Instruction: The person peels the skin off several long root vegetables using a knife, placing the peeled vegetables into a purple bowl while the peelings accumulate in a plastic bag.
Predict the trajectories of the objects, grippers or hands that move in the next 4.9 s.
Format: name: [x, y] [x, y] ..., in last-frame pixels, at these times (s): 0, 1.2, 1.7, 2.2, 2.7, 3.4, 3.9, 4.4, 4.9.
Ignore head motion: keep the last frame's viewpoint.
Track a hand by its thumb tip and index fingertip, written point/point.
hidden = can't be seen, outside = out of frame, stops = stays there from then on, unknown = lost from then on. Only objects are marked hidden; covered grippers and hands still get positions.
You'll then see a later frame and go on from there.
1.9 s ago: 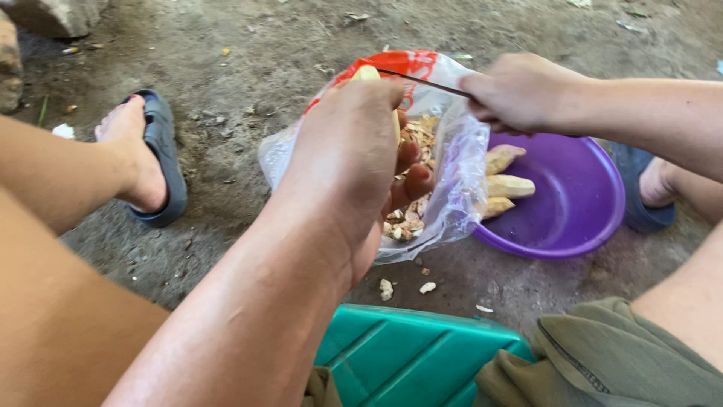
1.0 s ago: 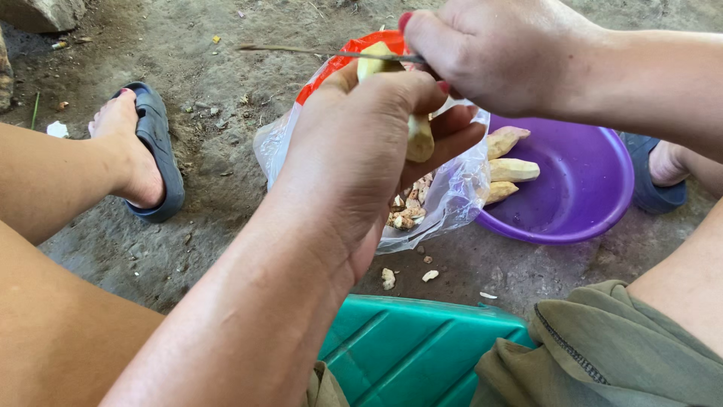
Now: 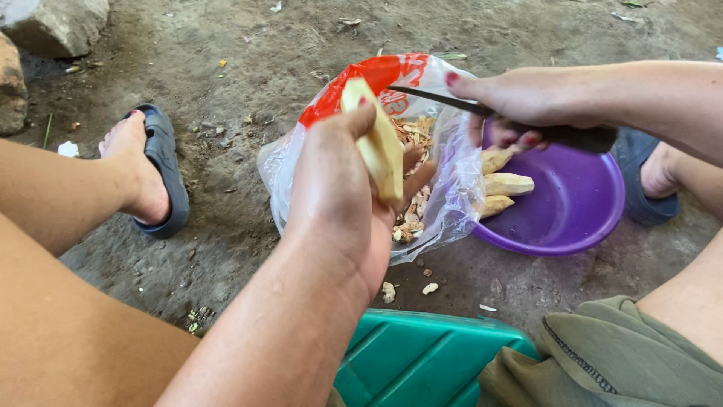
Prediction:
knife with dark handle: [497, 115] [567, 209] [478, 161] [458, 160] [483, 139] outside [503, 36] [541, 41] [526, 50]
slender peeled sweet potato: [374, 140] hidden [528, 198] stops
small oval sweet potato: hidden [333, 184] [332, 189] [331, 191] [330, 193] [397, 4] [378, 37] [407, 29] [406, 46]
left hand: [360, 102]/[387, 102] [440, 169]/[447, 178] [335, 169]/[337, 170] [314, 179]/[317, 181] [346, 188]/[328, 205] [374, 15]/[383, 4] [419, 21]/[408, 29] [437, 10]/[437, 20] [452, 29]/[421, 8]
right hand: [452, 90]/[482, 145] [553, 233]/[533, 214] [461, 177]/[454, 174] [447, 172]/[438, 180] [464, 151]/[462, 159] outside/[485, 19] outside/[499, 39] outside/[517, 44] [452, 12]/[472, 55]

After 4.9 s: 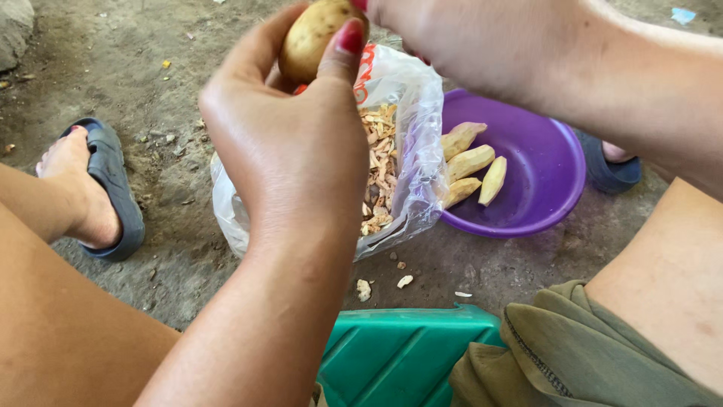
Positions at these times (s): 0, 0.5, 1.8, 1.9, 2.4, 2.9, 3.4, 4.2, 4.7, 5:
knife with dark handle: [455, 35] [440, 46] [312, 68] [321, 54] [339, 110] [408, 131] [393, 124] [391, 89] [352, 139] [373, 127]
small oval sweet potato: [321, 38] [325, 78] [312, 70] [309, 63] [320, 117] [325, 154] [301, 139] [303, 135] [312, 133] [313, 133]
left hand: [360, 17]/outside [302, 32]/[335, 45] [254, 48]/[322, 75] [267, 51]/[332, 68] [274, 97]/[325, 141] [296, 130]/[340, 130] [272, 112]/[302, 144] [266, 126]/[317, 135] [319, 136]/[326, 120] [307, 124]/[317, 120]
right hand: outside/[401, 44] outside/[404, 36] [329, 76]/[306, 50] [339, 75]/[320, 65] [362, 127]/[347, 99] [376, 107]/[395, 150] [359, 97]/[421, 168] [361, 59]/[407, 136] [363, 97]/[419, 140] [390, 80]/[450, 136]

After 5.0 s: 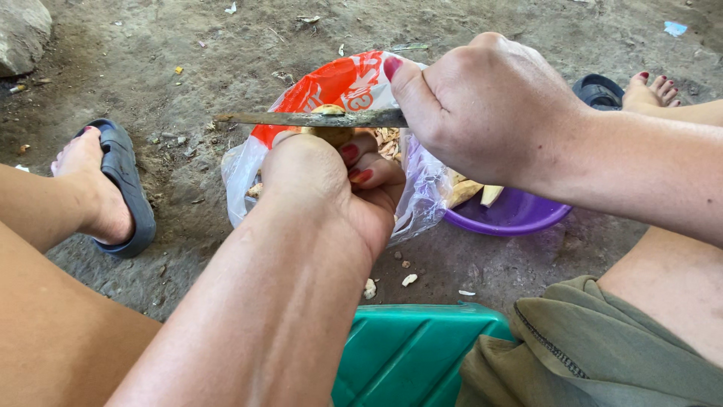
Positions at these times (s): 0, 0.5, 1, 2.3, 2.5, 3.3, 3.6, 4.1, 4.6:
knife with dark handle: [384, 119] [397, 97] [359, 138] [370, 133] [371, 132] [426, 101] [392, 96] [458, 56] hidden
small oval sweet potato: [328, 125] [315, 137] [332, 138] [321, 132] [327, 130] [323, 119] [350, 116] [285, 84] [296, 108]
left hand: [323, 117]/[334, 111] [285, 134]/[332, 118] [324, 116]/[350, 109] [327, 120]/[342, 115] [326, 130]/[351, 124] [295, 106]/[345, 135] [321, 81]/[377, 113] [260, 92]/[311, 91] [286, 107]/[331, 110]
right hand: [402, 75]/[456, 127] [415, 107]/[430, 108] [375, 121]/[406, 129] [391, 107]/[418, 128] [396, 110]/[419, 114] [438, 86]/[466, 100] [415, 77]/[453, 126] [460, 76]/[485, 77] [432, 73]/[470, 117]

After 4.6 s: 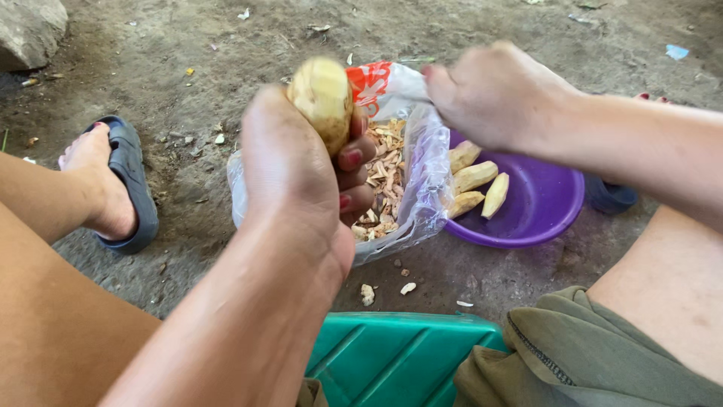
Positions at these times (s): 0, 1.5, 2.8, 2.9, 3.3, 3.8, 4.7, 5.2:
knife with dark handle: hidden [382, 97] [417, 67] [425, 76] [450, 105] [417, 128] [393, 117] [386, 112]
small oval sweet potato: [321, 104] [358, 94] [334, 107] [349, 112] [370, 114] [375, 119] [368, 112] [367, 113]
left hand: [311, 102]/[355, 107] [327, 80]/[368, 105] [320, 113]/[359, 97] [333, 124]/[375, 103] [344, 119]/[395, 110] [355, 107]/[396, 116] [345, 107]/[379, 114] [330, 95]/[391, 110]
right hand: [448, 79]/[483, 123] [408, 70]/[451, 125] [429, 78]/[446, 85] [421, 75]/[448, 130] [470, 87]/[507, 117] [444, 126]/[462, 123] [419, 102]/[431, 123] [412, 98]/[430, 133]

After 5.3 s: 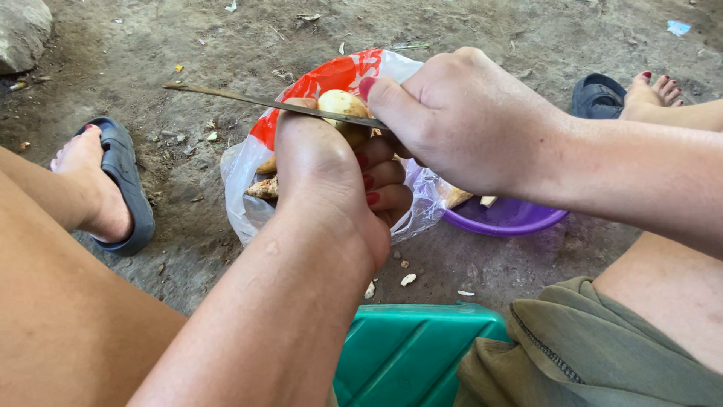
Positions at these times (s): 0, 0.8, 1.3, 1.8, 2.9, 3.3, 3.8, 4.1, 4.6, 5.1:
knife with dark handle: [361, 121] [372, 113] [398, 90] [386, 105] [344, 98] [399, 56] [403, 32] [427, 76] [379, 60] [371, 89]
small oval sweet potato: [343, 116] [358, 118] [350, 109] [331, 115] [326, 106] [316, 93] [336, 82] [333, 63] [346, 84] [359, 103]
left hand: [319, 107]/[352, 126] [338, 109]/[366, 106] [298, 117]/[347, 121] [330, 105]/[344, 105] [305, 105]/[342, 92] [274, 79]/[336, 88] [326, 93]/[370, 71] [325, 80]/[359, 76] [298, 76]/[375, 87] [310, 97]/[370, 116]
right hand: [378, 98]/[407, 131] [395, 88]/[433, 124] [416, 89]/[439, 112] [396, 73]/[436, 122] [364, 78]/[396, 88] [406, 27]/[434, 97] [411, 9]/[425, 71] [432, 76]/[448, 74] [389, 32]/[427, 76] [387, 75]/[424, 95]

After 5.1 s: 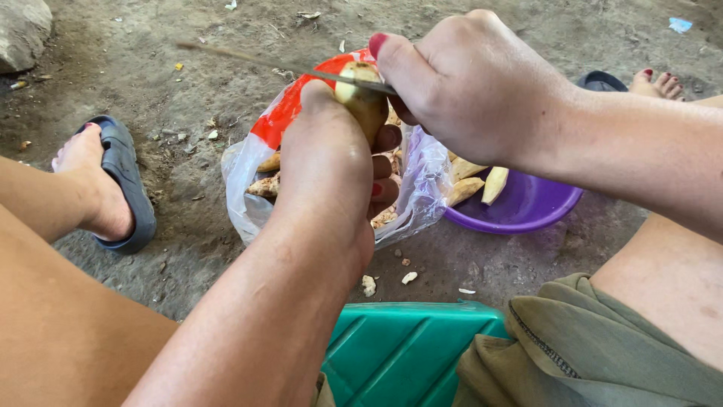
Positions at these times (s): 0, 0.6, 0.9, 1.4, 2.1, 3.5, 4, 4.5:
knife with dark handle: [373, 86] [368, 80] [374, 72] [384, 59] [397, 43] [380, 45] [383, 44] [416, 35]
small oval sweet potato: [361, 101] [360, 105] [348, 100] [343, 74] [331, 85] [366, 72] [364, 76] [365, 52]
left hand: [312, 94]/[372, 114] [321, 98]/[374, 104] [305, 80]/[370, 115] [295, 70]/[354, 85] [294, 81]/[349, 78] [357, 44]/[411, 69] [349, 47]/[391, 74] [380, 45]/[398, 57]
right hand: [389, 72]/[426, 93] [377, 61]/[417, 84] [434, 58]/[453, 54] [442, 53]/[462, 75] [422, 42]/[450, 82] [396, 22]/[426, 97] [390, 38]/[407, 81] [407, 11]/[447, 60]

